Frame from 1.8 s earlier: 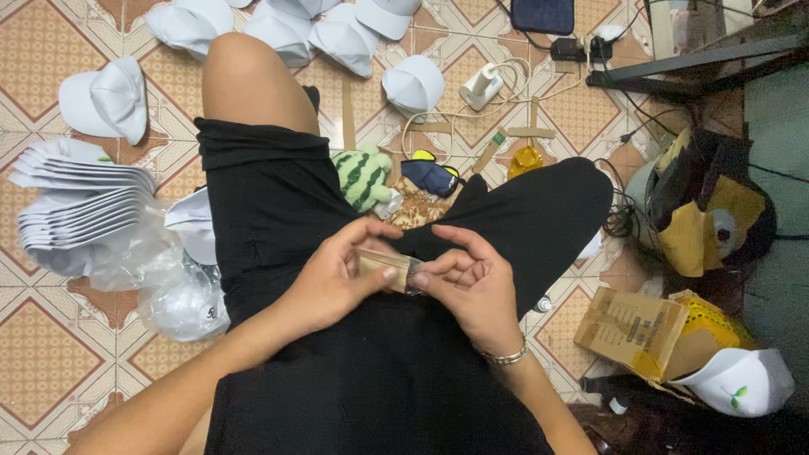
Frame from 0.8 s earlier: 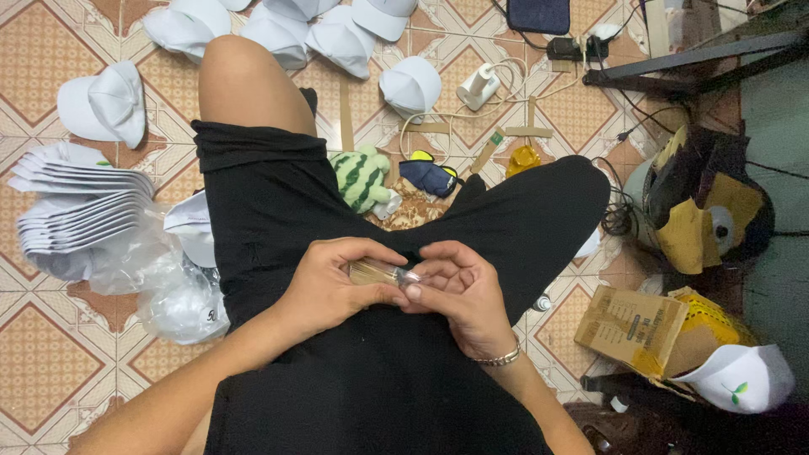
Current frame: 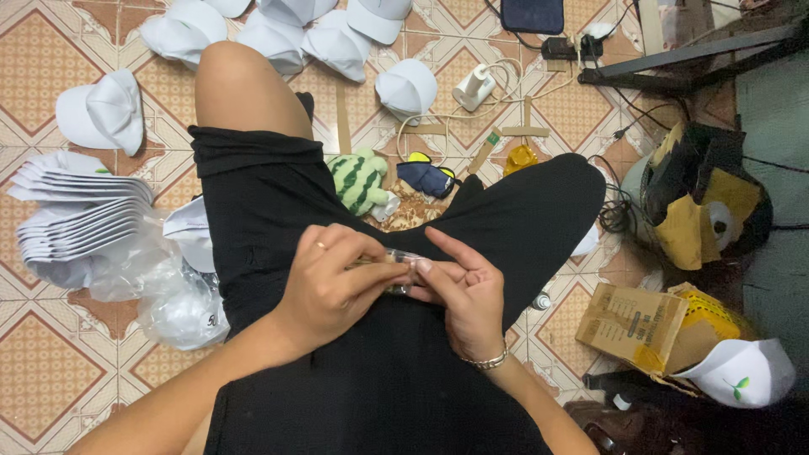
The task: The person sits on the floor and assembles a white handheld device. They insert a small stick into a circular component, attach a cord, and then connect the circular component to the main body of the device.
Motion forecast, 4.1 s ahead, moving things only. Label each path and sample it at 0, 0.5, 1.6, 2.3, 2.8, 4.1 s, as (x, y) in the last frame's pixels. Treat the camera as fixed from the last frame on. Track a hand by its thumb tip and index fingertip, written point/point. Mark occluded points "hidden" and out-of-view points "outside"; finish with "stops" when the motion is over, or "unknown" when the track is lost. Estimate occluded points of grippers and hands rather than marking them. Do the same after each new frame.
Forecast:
clear plastic packet of toothpicks: (394, 268) (398, 278) (383, 294) (390, 364) (383, 335) (397, 289)
left hand: (398, 279)/(397, 266) (392, 281)/(399, 274) (383, 291)/(377, 286) (379, 366)/(376, 355) (392, 328)/(392, 314) (387, 295)/(391, 255)
right hand: (426, 264)/(428, 232) (420, 276)/(427, 249) (413, 301)/(408, 286) (405, 383)/(410, 370) (412, 327)/(409, 325) (427, 292)/(424, 285)

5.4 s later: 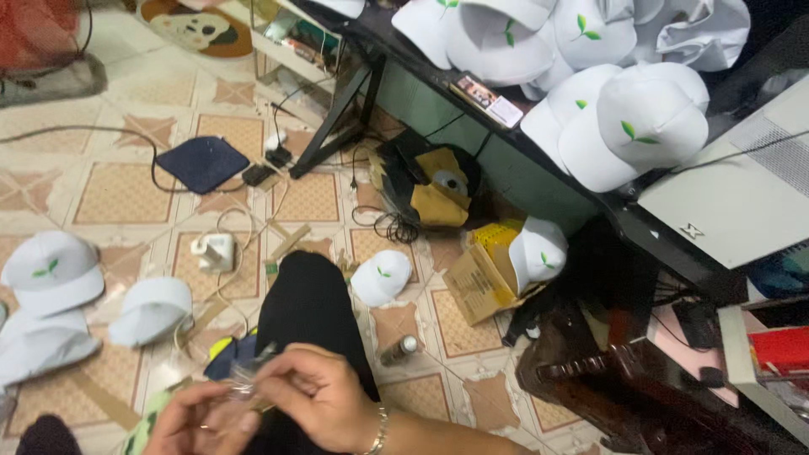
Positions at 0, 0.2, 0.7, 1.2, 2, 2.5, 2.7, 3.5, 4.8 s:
clear plastic packet of toothpicks: (240, 393) (327, 268) (535, 90) (397, 32) hidden hidden hidden hidden hidden
single wooden toothpick: hidden hidden hidden hidden hidden (263, 267) (262, 258) (133, 226) (114, 247)
white oval plastic device tank: (248, 383) (248, 383) (248, 383) (248, 383) (248, 383) (269, 370) (264, 382) (95, 259) (71, 250)
left hand: (250, 417)/(223, 389) (258, 378)/(234, 339) unknown
right hand: (267, 389)/(262, 385) (351, 257)/(348, 255) (556, 83)/(552, 89) (415, 29)/(417, 37) (311, 214)/(313, 214) (266, 268)/(265, 263) (264, 264)/(265, 254) (150, 216)/(171, 212) (128, 243)/(132, 231)

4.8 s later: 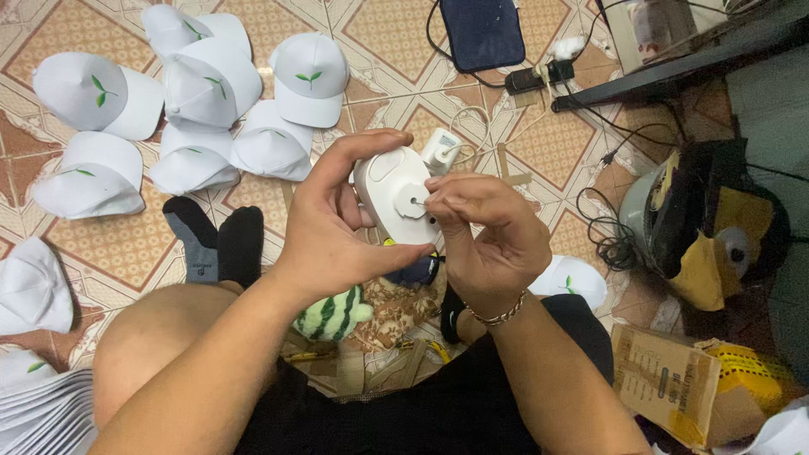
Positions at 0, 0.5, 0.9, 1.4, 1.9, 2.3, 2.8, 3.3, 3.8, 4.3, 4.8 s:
single wooden toothpick: (422, 202) (430, 204) (434, 207) (435, 207) (432, 205) (430, 205) (431, 201) (440, 213) (468, 188) (472, 191) (476, 193)
white oval plastic device tank: (397, 197) (407, 198) (415, 201) (416, 201) (412, 200) (412, 199) (411, 193) (411, 178) (529, 172) (589, 162) (574, 193)
left hand: (424, 253)/(401, 143) (429, 259)/(405, 146) (434, 261)/(411, 152) (434, 260)/(411, 150) (432, 260)/(410, 151) (432, 258)/(409, 150) (433, 250)/(408, 143) (429, 210)/(422, 135) (481, 194)/(593, 165) (450, 200)/(621, 163) (477, 220)/(633, 177)
right hand: (435, 204)/(458, 201) (443, 204)/(470, 200) (445, 208)/(469, 205) (448, 208)/(474, 199) (441, 210)/(467, 208) (439, 208)/(462, 205) (436, 207)/(461, 205) (435, 222)/(453, 225) (468, 215)/(474, 207) (486, 209)/(479, 198) (482, 217)/(478, 208)

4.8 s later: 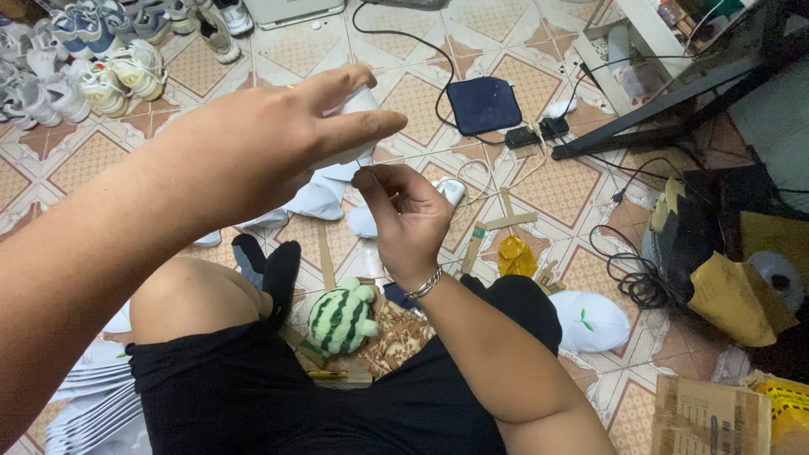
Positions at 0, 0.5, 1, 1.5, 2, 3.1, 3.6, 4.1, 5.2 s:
single wooden toothpick: (358, 163) (338, 184) (345, 191) (344, 204) (342, 209) (338, 206) (340, 207) (337, 215) (334, 214)
white oval plastic device tank: (353, 124) (318, 148) (311, 194) (336, 216) (340, 217) (335, 218) (327, 214) stops
left hand: (314, 150)/(395, 115) (307, 189)/(367, 117) (328, 228)/(330, 142) (326, 179)/(349, 185) (339, 184)/(360, 188) (332, 186)/(357, 189) (322, 183)/(354, 185) stops
right hand: (364, 179)/(365, 176) (352, 186)/(356, 183) (348, 188)/(351, 186) (350, 196)/(352, 194) (348, 204)/(349, 199) (345, 203)/(346, 198) (351, 200)/(351, 196) (346, 212)/(350, 207) (341, 209)/(344, 204)

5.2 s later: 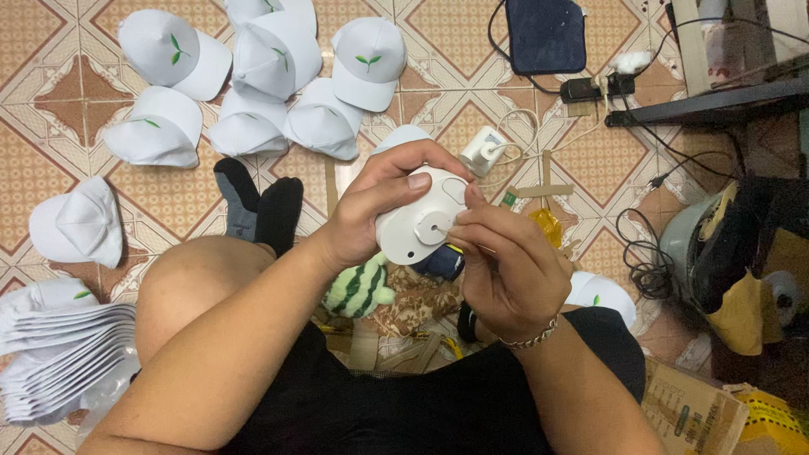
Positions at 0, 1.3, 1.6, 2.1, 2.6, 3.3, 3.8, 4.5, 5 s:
single wooden toothpick: (442, 230) (437, 229) (439, 227) (438, 228) (438, 231) (526, 265) hidden hidden hidden
white oval plastic device tank: (421, 216) (419, 214) (419, 213) (417, 213) (417, 216) (459, 295) (549, 431) (556, 389) (459, 276)
left hand: (421, 180)/(461, 178) (417, 179)/(457, 177) (418, 180)/(458, 176) (415, 180)/(458, 175) (415, 180)/(458, 175) (484, 313)/(492, 204) (575, 453)/(605, 385) outside/(534, 280) (449, 277)/(469, 241)
right hand: (452, 224)/(463, 221) (444, 223)/(455, 220) (445, 221)/(455, 219) (447, 221)/(457, 220) (447, 219)/(456, 219) (508, 259)/(511, 252) (538, 255)/(504, 181) (530, 284)/(505, 258) (525, 332)/(537, 332)

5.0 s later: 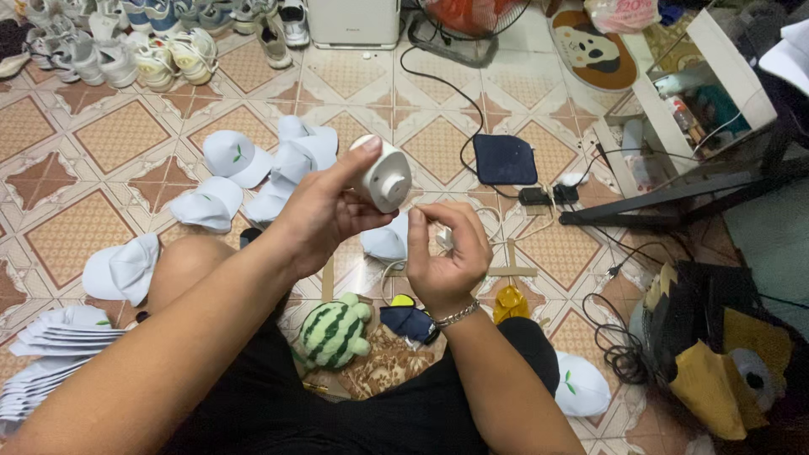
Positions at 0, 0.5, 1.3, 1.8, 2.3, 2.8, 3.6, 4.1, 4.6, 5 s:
single wooden toothpick: hidden (417, 205) (419, 207) (417, 209) (418, 202) hidden hidden hidden hidden (400, 206)
white oval plastic device tank: (382, 174) (382, 178) (384, 179) (384, 179) (391, 180) (403, 193) (399, 191) (385, 186) (355, 189) (321, 199)
left hand: (368, 144)/(392, 173) (367, 144)/(393, 172) (372, 148)/(394, 176) (377, 156)/(397, 184) (398, 177)/(407, 191) (433, 238)/(398, 136) (427, 237)/(394, 135) (417, 235)/(378, 135) (359, 197)/(346, 163) (281, 172)/(331, 178)
right hand: (419, 209)/(425, 208) (409, 204)/(416, 194) (408, 203)/(416, 194) (407, 205)/(416, 195) (411, 205)/(420, 197) (421, 204)/(416, 188) (417, 204)/(406, 183) (406, 214)/(399, 196) (390, 215)/(389, 215) (413, 214)/(405, 211)

